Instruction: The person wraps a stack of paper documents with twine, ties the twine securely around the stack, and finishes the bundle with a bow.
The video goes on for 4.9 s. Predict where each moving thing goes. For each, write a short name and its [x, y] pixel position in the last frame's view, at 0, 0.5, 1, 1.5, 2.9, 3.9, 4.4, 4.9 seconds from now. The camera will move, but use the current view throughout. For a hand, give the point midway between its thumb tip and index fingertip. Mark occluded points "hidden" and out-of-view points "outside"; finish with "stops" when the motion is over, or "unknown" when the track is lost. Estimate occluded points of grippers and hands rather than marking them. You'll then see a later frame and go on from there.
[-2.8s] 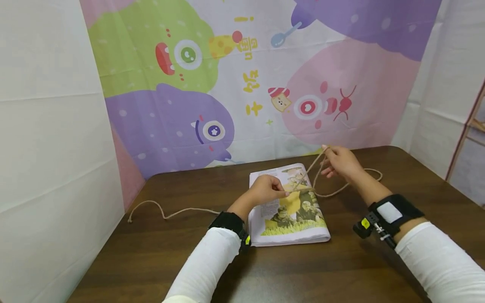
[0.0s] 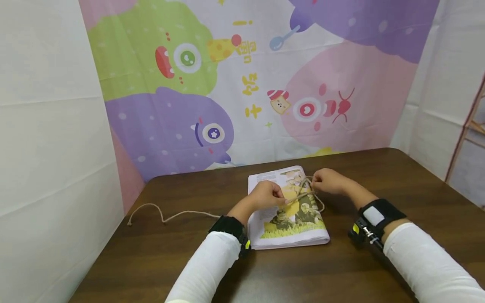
length of beige twine: [299, 195] [299, 195] [297, 198] [289, 192] [291, 194] [287, 199] [292, 203] [286, 211]
left hand: [281, 201] [279, 202] [271, 202] [258, 193] [254, 198] [265, 220] [285, 243] [248, 231]
right hand: [308, 183] [360, 152] [346, 171] [309, 187] unknown

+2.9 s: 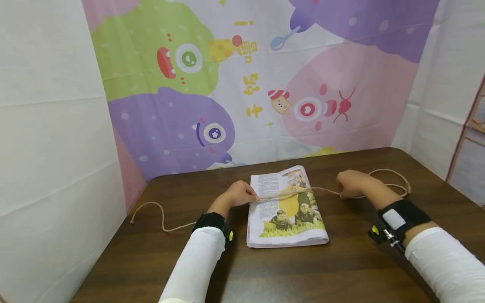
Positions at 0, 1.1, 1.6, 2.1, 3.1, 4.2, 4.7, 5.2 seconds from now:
length of beige twine: [292, 194] [288, 198] [292, 202] [287, 210] [283, 220] [282, 214] stops
left hand: [255, 198] [266, 219] [285, 242] [249, 230] [249, 219] [244, 212] [243, 212] [231, 211]

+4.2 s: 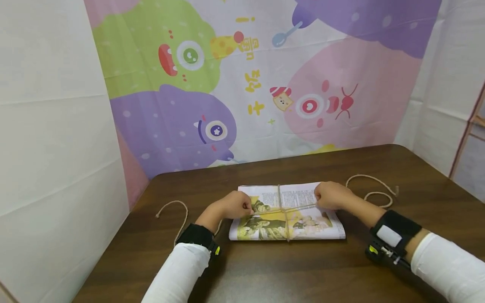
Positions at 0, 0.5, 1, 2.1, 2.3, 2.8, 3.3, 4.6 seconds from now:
stack of printed papers: [286, 212] [286, 209] [286, 211] [287, 211] [287, 211] [286, 211] [286, 202] [288, 203]
length of beige twine: [284, 211] [285, 208] [284, 209] [286, 209] [285, 209] [285, 209] [286, 204] [286, 202]
left hand: [246, 209] [245, 209] [233, 208] [229, 215] [232, 224] [232, 231] [235, 215] [239, 201]
right hand: [316, 200] [320, 204] [325, 203] [332, 203] [333, 216] [324, 222] [326, 211] [319, 188]

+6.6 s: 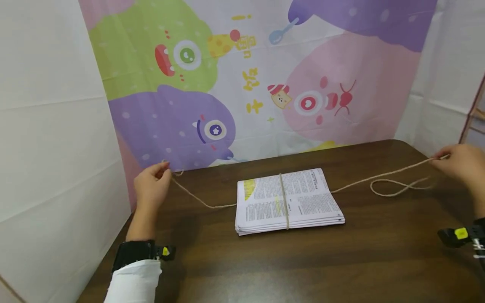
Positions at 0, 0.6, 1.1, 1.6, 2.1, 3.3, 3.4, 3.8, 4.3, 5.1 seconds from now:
length of beige twine: [285, 199] [333, 192] [340, 191] [335, 191] [334, 192] [287, 191] stops
left hand: [173, 166] [303, 147] [330, 192] [338, 152] [334, 130] [187, 178] [188, 184] [191, 197] [210, 182] [269, 190]
right hand: [423, 158] [414, 160] [406, 156] [371, 139] [332, 170] [342, 181] [349, 181] [350, 185] [341, 184] [313, 168]

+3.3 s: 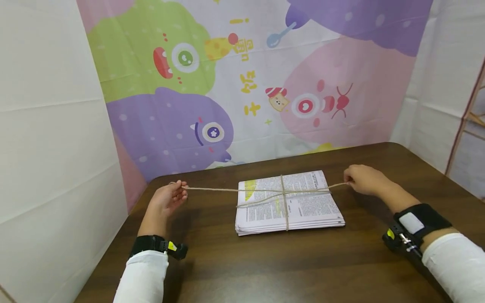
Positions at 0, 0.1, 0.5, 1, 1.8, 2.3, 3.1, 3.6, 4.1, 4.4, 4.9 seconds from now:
left hand: [185, 180] [186, 186] [189, 199] [208, 184] [267, 192] [267, 181] [272, 188] [272, 189] [273, 191] stops
right hand: [339, 183] [347, 183] [347, 187] [339, 186] [311, 170] [305, 195] [303, 203] [293, 202] [295, 184] [289, 195] [288, 192]

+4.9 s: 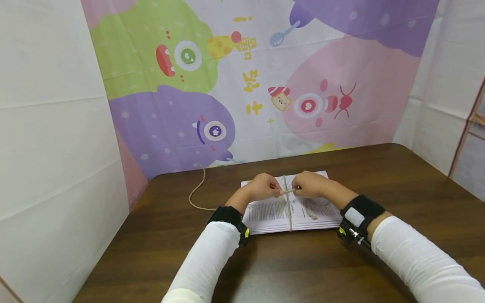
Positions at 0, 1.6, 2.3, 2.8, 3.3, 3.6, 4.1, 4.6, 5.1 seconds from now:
left hand: [278, 192] [276, 187] [277, 191] [255, 190] [249, 198] stops
right hand: [291, 192] [302, 189] unknown

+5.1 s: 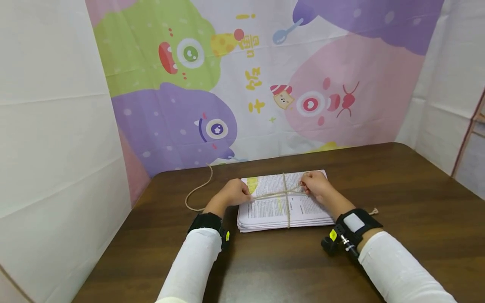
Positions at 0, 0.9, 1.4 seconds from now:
left hand: [248, 198] [280, 167] [295, 178]

